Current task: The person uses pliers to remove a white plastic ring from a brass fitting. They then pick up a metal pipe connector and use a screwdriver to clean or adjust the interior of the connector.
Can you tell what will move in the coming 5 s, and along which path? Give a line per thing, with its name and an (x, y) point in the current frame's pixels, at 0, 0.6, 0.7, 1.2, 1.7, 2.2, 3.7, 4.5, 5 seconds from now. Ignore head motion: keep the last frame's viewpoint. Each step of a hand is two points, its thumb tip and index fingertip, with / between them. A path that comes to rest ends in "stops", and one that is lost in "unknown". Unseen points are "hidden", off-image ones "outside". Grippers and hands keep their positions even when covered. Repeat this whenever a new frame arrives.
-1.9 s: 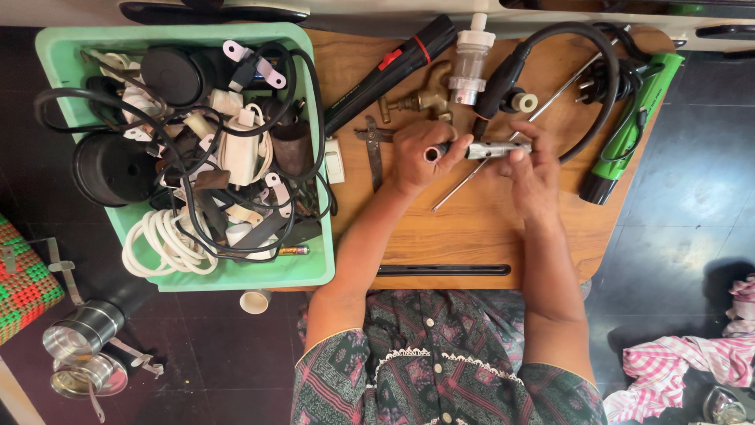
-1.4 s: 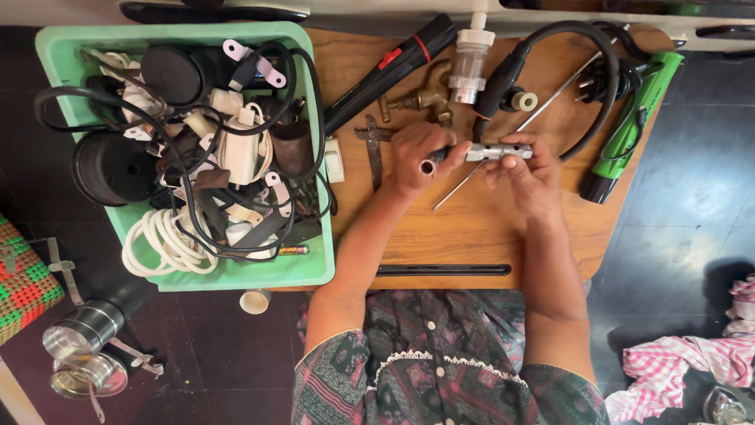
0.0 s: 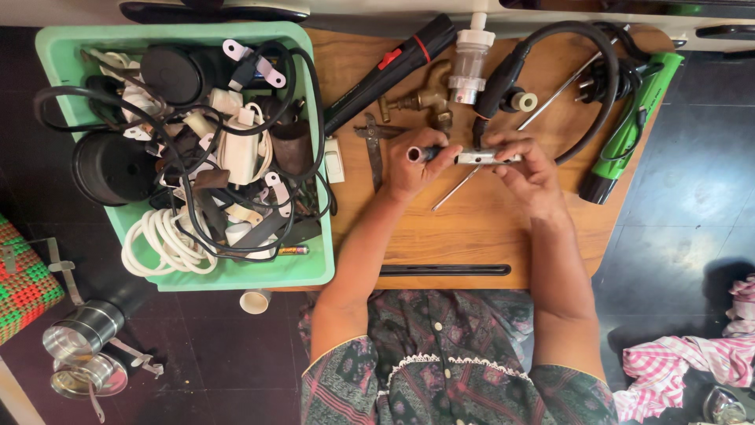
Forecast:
right hand: (502, 167)/(505, 153) (503, 159)/(497, 148) (505, 154)/(495, 152) (494, 170)/(494, 154) (501, 173)/(504, 155) (504, 161)/(501, 145) (503, 169)/(505, 153) (508, 163)/(506, 144) (507, 155)/(500, 139)

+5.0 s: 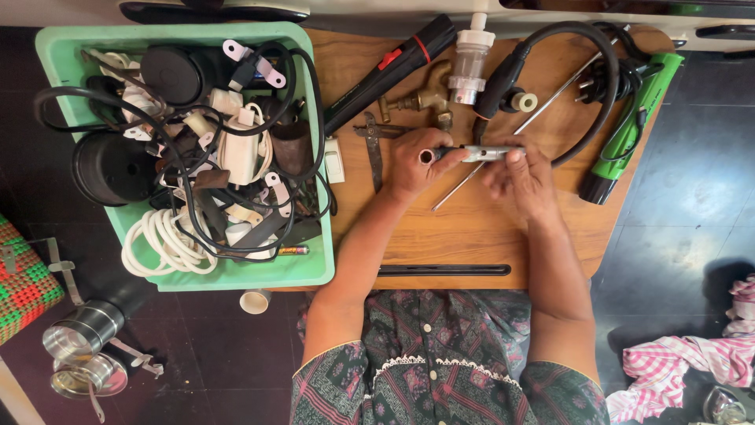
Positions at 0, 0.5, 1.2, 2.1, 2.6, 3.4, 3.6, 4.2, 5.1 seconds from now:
right hand: (508, 153)/(501, 137) (506, 154)/(501, 146) (511, 154)/(498, 142) (505, 160)/(503, 151) (502, 168)/(503, 153) (504, 168)/(508, 149) (514, 158)/(505, 138) (505, 168)/(506, 154) (512, 157)/(508, 143)

